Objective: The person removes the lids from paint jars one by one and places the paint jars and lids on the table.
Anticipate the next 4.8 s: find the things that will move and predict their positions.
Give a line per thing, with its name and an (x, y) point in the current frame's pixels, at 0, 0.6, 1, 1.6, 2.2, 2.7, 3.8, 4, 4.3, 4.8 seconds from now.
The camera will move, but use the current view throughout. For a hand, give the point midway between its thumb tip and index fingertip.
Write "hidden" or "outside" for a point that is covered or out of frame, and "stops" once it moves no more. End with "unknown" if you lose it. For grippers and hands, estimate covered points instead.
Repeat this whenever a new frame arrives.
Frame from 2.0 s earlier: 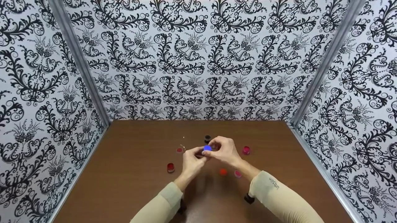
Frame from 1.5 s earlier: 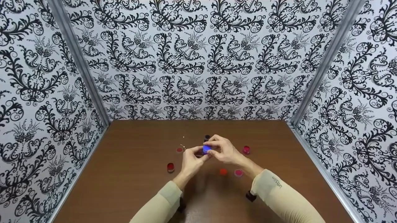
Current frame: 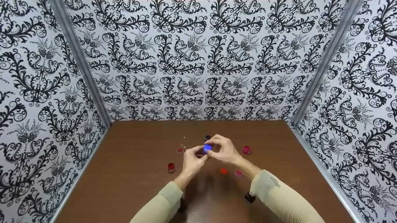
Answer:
blue paint jar: (205, 151) (204, 150) (203, 149) (203, 150) (203, 151) (203, 153) (196, 151) stops
blue jar lid: (207, 148) (206, 146) (206, 145) (205, 147) (206, 148) (206, 150) (205, 160) (205, 163) (205, 164) (204, 169)
left hand: (212, 152) (210, 151) (209, 150) (209, 151) (208, 153) (209, 156) (199, 154) (200, 152) stops
right hand: (207, 150) (205, 147) (204, 148) (205, 148) (205, 150) (206, 153) (205, 162) (205, 165) (205, 167) (204, 171)

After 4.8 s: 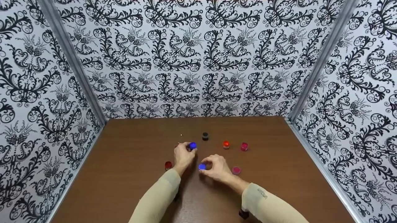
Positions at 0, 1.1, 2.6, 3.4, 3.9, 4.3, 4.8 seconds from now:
blue jar lid: (202, 167) (199, 170) (195, 170) stops
right hand: (201, 169) (200, 174) (195, 173) (209, 151) (211, 143) (210, 139) (208, 140)

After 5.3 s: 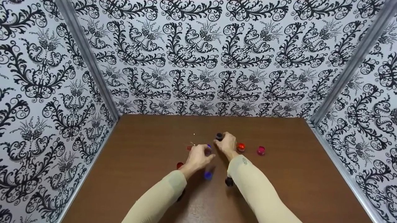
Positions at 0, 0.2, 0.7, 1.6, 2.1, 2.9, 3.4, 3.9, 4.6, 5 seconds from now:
black paint jar: (220, 138) (219, 137) (220, 137) (221, 138) (223, 144) (223, 154) stops
black jar lid: (220, 135) (219, 135) (220, 135) (220, 136) (223, 141) (223, 152) stops
left hand: (214, 155) (214, 155) (212, 155) (216, 149) (219, 144) (226, 155) stops
right hand: (220, 140) (220, 140) (220, 138) (221, 141) (222, 147) (221, 157) stops

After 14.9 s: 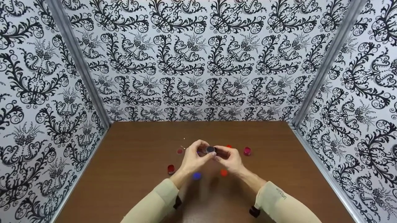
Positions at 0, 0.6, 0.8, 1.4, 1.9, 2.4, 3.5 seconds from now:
black paint jar: (213, 149) (217, 145) (218, 143) (218, 143) (218, 143) (217, 146) (214, 149)
black jar lid: (210, 149) (207, 153) (207, 154) (211, 164) (210, 166) (212, 168) (212, 173)
left hand: (213, 152) (211, 156) (211, 157) (214, 167) (213, 170) (215, 173) (214, 177)
right hand: (214, 155) (217, 147) (218, 146) (219, 145) (218, 146) (217, 149) (214, 152)

